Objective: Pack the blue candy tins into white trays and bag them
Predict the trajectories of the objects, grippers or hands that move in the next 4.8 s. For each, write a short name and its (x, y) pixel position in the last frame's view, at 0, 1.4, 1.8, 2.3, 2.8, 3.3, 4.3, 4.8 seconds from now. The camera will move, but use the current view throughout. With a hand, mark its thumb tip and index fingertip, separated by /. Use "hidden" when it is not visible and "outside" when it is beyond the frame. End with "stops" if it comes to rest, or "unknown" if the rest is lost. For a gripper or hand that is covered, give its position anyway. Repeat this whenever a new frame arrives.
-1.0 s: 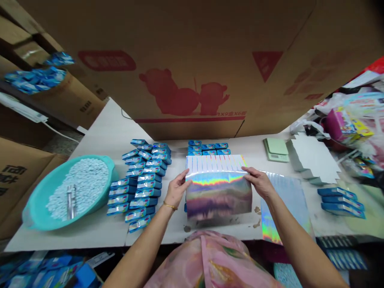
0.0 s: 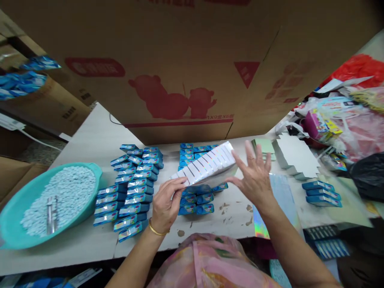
holographic sticker sheet: (207, 167) (219, 179) (217, 179) (217, 179) (217, 179) (217, 179) (218, 178) (216, 180)
holographic sticker strip: hidden hidden (199, 198) (186, 210) (184, 210) (189, 209) stops
holographic sticker strip: hidden hidden hidden hidden hidden hidden (203, 187) (181, 200)
left hand: (185, 191)/(189, 188) (195, 176)/(196, 178) (179, 186)/(184, 185) (173, 212)/(172, 204) (172, 210)/(170, 202) (175, 207)/(174, 203) (191, 176)/(192, 174) (175, 201)/(174, 197)
right hand: (220, 178)/(223, 157) (202, 182)/(197, 181) (197, 193)/(197, 196) (187, 205)/(188, 207) (188, 208)/(188, 211) (192, 215)/(187, 207) (205, 183)/(204, 186) (187, 199)/(189, 204)

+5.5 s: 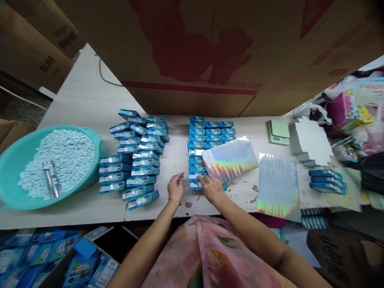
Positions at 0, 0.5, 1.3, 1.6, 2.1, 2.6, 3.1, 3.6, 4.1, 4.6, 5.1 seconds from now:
holographic sticker sheet: (230, 160) (233, 161) (234, 160) (234, 160) (234, 160) (232, 160) (236, 161) (238, 165) (238, 165) (238, 165) (235, 169)
holographic sticker strip: hidden hidden (206, 164) (193, 171) (194, 168) hidden hidden hidden hidden hidden hidden
holographic sticker strip: hidden hidden hidden hidden hidden hidden (229, 154) (205, 159) (193, 160) (195, 160) hidden
left hand: (184, 177)/(185, 173) (209, 152)/(208, 152) (194, 165)/(196, 160) (188, 170)/(184, 164) (187, 169)/(186, 164) (212, 154)/(210, 148) (214, 150)/(214, 151) (200, 160)/(197, 155) (187, 160)/(182, 157) (183, 162)/(184, 157) (217, 155)/(214, 154)
right hand: (204, 182)/(198, 176) (216, 151)/(211, 146) (214, 161)/(214, 165) (200, 167)/(200, 171) (202, 169)/(200, 165) (225, 149)/(220, 143) (233, 154)/(230, 154) (215, 156)/(215, 159) (200, 158)/(199, 161) (204, 166)/(199, 161) (228, 151)/(224, 148)

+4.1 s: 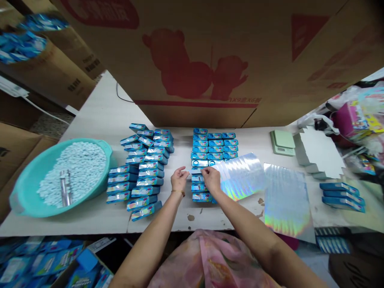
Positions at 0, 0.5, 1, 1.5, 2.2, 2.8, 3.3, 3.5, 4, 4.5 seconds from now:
holographic sticker strip: hidden hidden hidden (238, 165) (196, 163) (197, 168) (200, 168) hidden hidden hidden
left hand: (190, 171)/(186, 167) (186, 172)/(188, 168) (220, 166)/(217, 165) (217, 163)/(216, 164) (191, 162)/(187, 159) (188, 166)/(188, 161) (178, 166)/(179, 162) (212, 165)/(211, 159) (226, 165)/(223, 166) (222, 163)/(220, 164)
right hand: (203, 169)/(202, 172) (207, 177)/(201, 171) (231, 162)/(227, 158) (244, 163)/(240, 165) (203, 161)/(203, 164) (202, 165)/(198, 160) (218, 160)/(215, 154) (243, 157)/(239, 154) (240, 168)/(233, 164) (240, 162)/(236, 160)

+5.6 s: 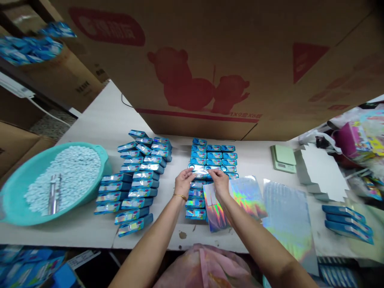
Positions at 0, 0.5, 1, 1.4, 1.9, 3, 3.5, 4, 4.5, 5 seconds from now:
holographic sticker sheet: (235, 202) (235, 202) (235, 202) (245, 216) (244, 207) (227, 194) (225, 192) stops
holographic sticker strip: (201, 173) (192, 168) (196, 168) hidden hidden hidden hidden hidden hidden hidden
holographic sticker strip: hidden hidden hidden hidden hidden hidden (224, 171) (197, 164) (193, 160) (198, 160)
left hand: (197, 173)/(193, 169) (187, 166)/(185, 163) (185, 171)/(188, 166) (239, 186)/(234, 187) (234, 195)/(232, 188) (217, 177)/(216, 182) (213, 174)/(214, 175) (193, 164)/(189, 160) (188, 159)/(187, 155) (186, 160)/(189, 158)
right hand: (210, 170)/(209, 171) (199, 167)/(198, 168) (204, 172)/(198, 167) (247, 178)/(241, 176) (239, 188)/(236, 190) (225, 176)/(219, 171) (229, 171)/(227, 172) (203, 161)/(203, 163) (199, 159)/(199, 161) (209, 161)/(203, 157)

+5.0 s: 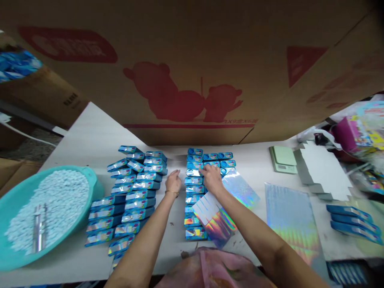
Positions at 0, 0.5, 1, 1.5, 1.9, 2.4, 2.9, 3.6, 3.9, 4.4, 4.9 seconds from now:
holographic sticker sheet: (226, 207) (225, 209) (219, 205) (219, 205) (219, 205) (219, 205) (221, 209) (218, 205) stops
holographic sticker strip: hidden hidden (211, 176) (191, 167) (190, 164) (194, 165) (194, 165) hidden hidden hidden hidden
holographic sticker strip: hidden hidden hidden hidden hidden hidden hidden (197, 171) (192, 160) (190, 154) (194, 157)
left hand: (182, 173)/(184, 171) (213, 186)/(213, 189) (204, 177)/(207, 175) (184, 166)/(180, 163) (186, 164)/(184, 160) (196, 170)/(197, 169) (216, 181)/(216, 185) (191, 169)/(191, 167) (188, 160)/(185, 155) (185, 156)/(183, 151) (179, 164)/(183, 160)
right hand: (206, 173)/(199, 168) (223, 186)/(216, 182) (220, 169)/(220, 173) (198, 164)/(197, 166) (196, 163)/(196, 164) (221, 164)/(216, 161) (227, 186)/(221, 182) (204, 166)/(203, 167) (198, 157)/(198, 157) (196, 154)/(196, 153) (204, 160)/(199, 158)

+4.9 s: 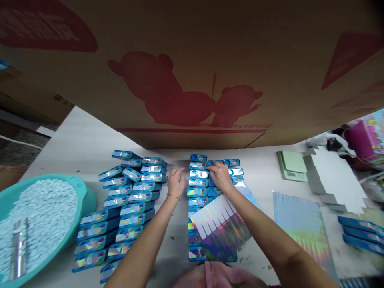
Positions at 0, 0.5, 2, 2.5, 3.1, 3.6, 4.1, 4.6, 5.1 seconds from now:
holographic sticker sheet: (224, 222) (234, 225) (225, 222) (225, 222) (225, 222) (225, 222) (231, 227) (230, 227) (226, 232)
holographic sticker strip: hidden hidden hidden hidden hidden hidden hidden (255, 206) (207, 176)
left hand: (183, 174)/(186, 168) (232, 196)/(232, 192) (188, 175)/(187, 176) unknown
right hand: (210, 169)/(204, 167) (244, 185)/(238, 181) (203, 176)/(202, 179) (202, 172)/(201, 175) (207, 175)/(203, 172) (234, 174)/(226, 169) (242, 195)/(235, 190) (260, 208)/(258, 209) (214, 175)/(216, 176)

